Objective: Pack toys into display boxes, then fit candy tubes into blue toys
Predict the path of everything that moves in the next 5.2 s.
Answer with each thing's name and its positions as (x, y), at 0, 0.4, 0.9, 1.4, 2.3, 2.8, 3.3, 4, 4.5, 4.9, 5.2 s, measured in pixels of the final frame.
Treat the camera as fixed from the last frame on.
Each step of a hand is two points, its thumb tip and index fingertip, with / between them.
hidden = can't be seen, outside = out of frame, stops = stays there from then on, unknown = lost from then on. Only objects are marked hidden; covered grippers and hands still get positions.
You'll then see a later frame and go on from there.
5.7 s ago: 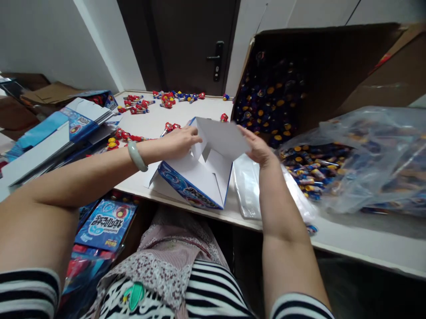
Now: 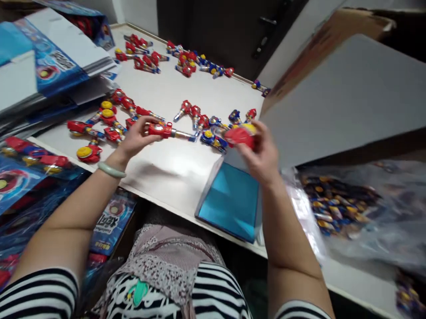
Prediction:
red spinning-top toy: (240, 136) (238, 174) (239, 163) (234, 161) (234, 158) (228, 164) (232, 162) stops
red spinning-top toy: (165, 131) (202, 166) (208, 173) (204, 173) (200, 164) (217, 179) (239, 178) (230, 177) stops
red spinning-top toy: (195, 114) (195, 114) (195, 114) (195, 114) (195, 114) (195, 114) (195, 114) (180, 128) (252, 188) (228, 197) (226, 196)
red spinning-top toy: (203, 124) (203, 124) (203, 124) (203, 124) (203, 124) (203, 124) (203, 124) (188, 137) (200, 156) (209, 160) (222, 180)
left hand: (162, 137)/(160, 122) (202, 169)/(203, 152) (204, 177)/(213, 167) (198, 176)/(211, 167) (193, 172)/(203, 151) (211, 185)/(225, 170) (191, 130)/(191, 126) (185, 147)/(181, 140) (186, 180)/(189, 177) (194, 184)/(194, 167) (201, 200)/(205, 184)
right hand: (237, 142)/(246, 119) (238, 173)/(242, 163) (241, 169)/(240, 157) (237, 168)/(239, 157) (234, 165)/(235, 155) (222, 176)/(229, 156) (224, 183)/(241, 170) (242, 187)/(245, 173) (238, 192)/(262, 176) (222, 204)/(223, 189) (220, 206)/(231, 184)

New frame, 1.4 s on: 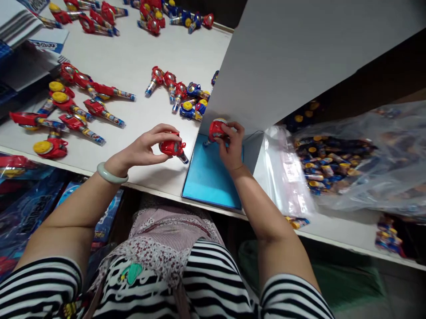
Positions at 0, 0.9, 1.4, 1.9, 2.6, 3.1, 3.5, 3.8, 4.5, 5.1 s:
red spinning-top toy: (216, 131) (215, 128) (207, 136) (213, 132) stops
red spinning-top toy: (173, 148) (156, 137) (178, 151) (221, 149) (211, 149) stops
red spinning-top toy: (170, 83) (170, 83) (170, 83) (170, 83) (152, 103) (228, 157) (208, 170) stops
red spinning-top toy: (179, 94) (179, 94) (179, 94) (179, 94) (162, 111) (160, 128) (169, 131) (189, 153) (200, 190) (203, 191)
left hand: (171, 153)/(182, 141) (155, 148)/(159, 121) (177, 160)/(189, 140) (166, 104)/(166, 99) (162, 124)/(158, 118) (155, 159)/(159, 156) (163, 163)/(160, 144) (174, 178)/(174, 160) (122, 128)/(122, 122) (161, 128)/(157, 119)
right hand: (218, 138)/(220, 125) (215, 135)/(214, 123) (199, 149)/(205, 124) (206, 157)/(223, 140) (222, 158)/(225, 142) (215, 164)/(238, 141) (202, 178)/(200, 163) (199, 181)/(207, 156) (200, 197)/(197, 186) (240, 180)/(236, 169)

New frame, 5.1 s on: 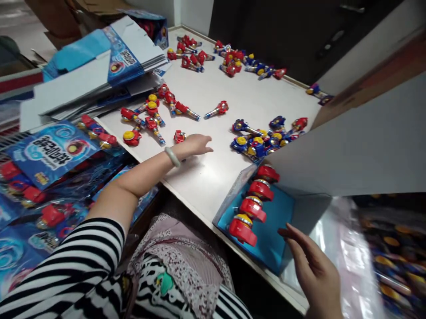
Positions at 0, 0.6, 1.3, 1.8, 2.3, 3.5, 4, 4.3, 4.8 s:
blue spinning-top toy: (240, 144) (248, 128) (303, 194) (289, 192) stops
blue spinning-top toy: hidden hidden (252, 147) (283, 121) (319, 214) (315, 210) stops
blue spinning-top toy: hidden hidden hidden hidden (256, 147) (256, 147) (248, 138) (316, 171) (301, 219)
blue spinning-top toy: (243, 127) (243, 127) (243, 127) (243, 128) (243, 128) (243, 120) (243, 120) (244, 120) (246, 114)
left hand: (213, 152)/(211, 143) (243, 135)/(246, 117) (254, 153)/(255, 147) (306, 149)/(343, 108) (249, 141)/(251, 135) (233, 159)/(239, 152) (250, 145)/(253, 131) (257, 125)/(251, 121) (241, 128)/(231, 125)
right hand: (289, 241)/(285, 226) (243, 145)/(256, 115) (294, 195)/(310, 182) (320, 202)/(350, 174) (317, 217)/(343, 207) (323, 221)/(327, 203) (251, 161)/(255, 136) (306, 176)/(358, 141) (294, 223)/(315, 213)

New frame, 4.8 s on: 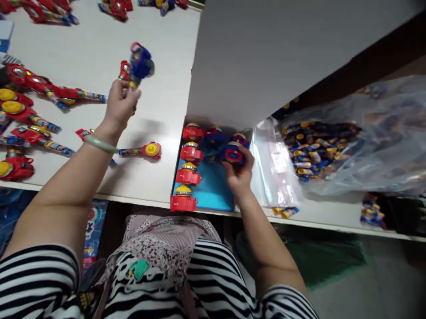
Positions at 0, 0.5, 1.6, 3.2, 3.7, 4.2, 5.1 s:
blue spinning-top toy: (231, 155) (211, 154) stops
blue spinning-top toy: (139, 66) (197, 118) (257, 160) (234, 159) stops
blue spinning-top toy: hidden hidden (212, 86) (232, 178) (216, 170) (207, 176) (208, 177)
blue spinning-top toy: hidden hidden hidden hidden (117, 92) (100, 188) (216, 203)
left hand: (142, 88)/(133, 88) (178, 152)/(179, 136) (209, 100)/(214, 79) (200, 130)/(205, 124) (114, 101)/(110, 70) (99, 211)/(105, 151) (148, 156)/(138, 154)
right hand: (226, 162)/(237, 145) (217, 166)/(226, 141) (254, 168)/(258, 158) (217, 187)/(246, 173) (209, 185)/(225, 165) (205, 187)/(212, 170) (203, 207)/(218, 191)

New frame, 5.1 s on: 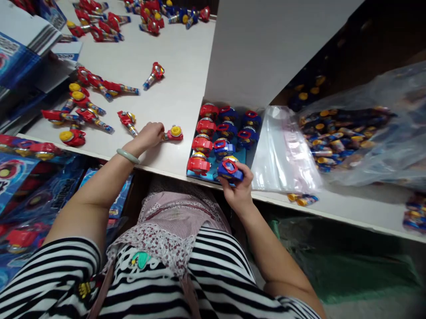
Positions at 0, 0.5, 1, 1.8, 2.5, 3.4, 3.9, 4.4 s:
blue cardboard display box: (226, 133) (226, 133) (226, 133) (226, 133) (226, 133) (230, 120) (232, 142) (230, 140)
red spinning-top toy: (172, 135) (193, 115) (262, 151) (256, 155) (247, 156) (247, 156) (247, 156) hidden
red spinning-top toy: (128, 122) (128, 122) (130, 121) (170, 89) (310, 169) (246, 176) stops
blue spinning-top toy: (230, 170) (222, 167) stops
left hand: (171, 135)/(163, 134) (176, 133)/(181, 140) (172, 125)/(171, 115) (169, 120)/(174, 116) (235, 168)/(243, 153) outside/(230, 6) (210, 128)/(216, 107) (205, 134)/(212, 112)
right hand: (218, 176)/(232, 160) (216, 153)/(236, 110) (257, 156)/(277, 139) (248, 162)/(260, 143) (277, 176)/(327, 150) outside/(308, 26) (274, 138)/(277, 118) (268, 153)/(272, 124)

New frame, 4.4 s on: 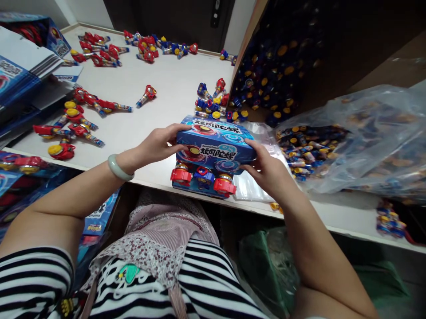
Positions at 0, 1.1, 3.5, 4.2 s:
blue cardboard display box: (212, 152) (207, 149) (180, 155) (180, 155)
clear plastic bag: (260, 164) (260, 164) (260, 159) (309, 133)
left hand: (186, 146)/(191, 128) (178, 159)/(183, 147) (136, 152)/(135, 139) (315, 32)/(286, 79)
right hand: (243, 163)/(243, 139) (235, 174)/(231, 152) (245, 157)/(247, 158) (290, 54)/(273, 72)

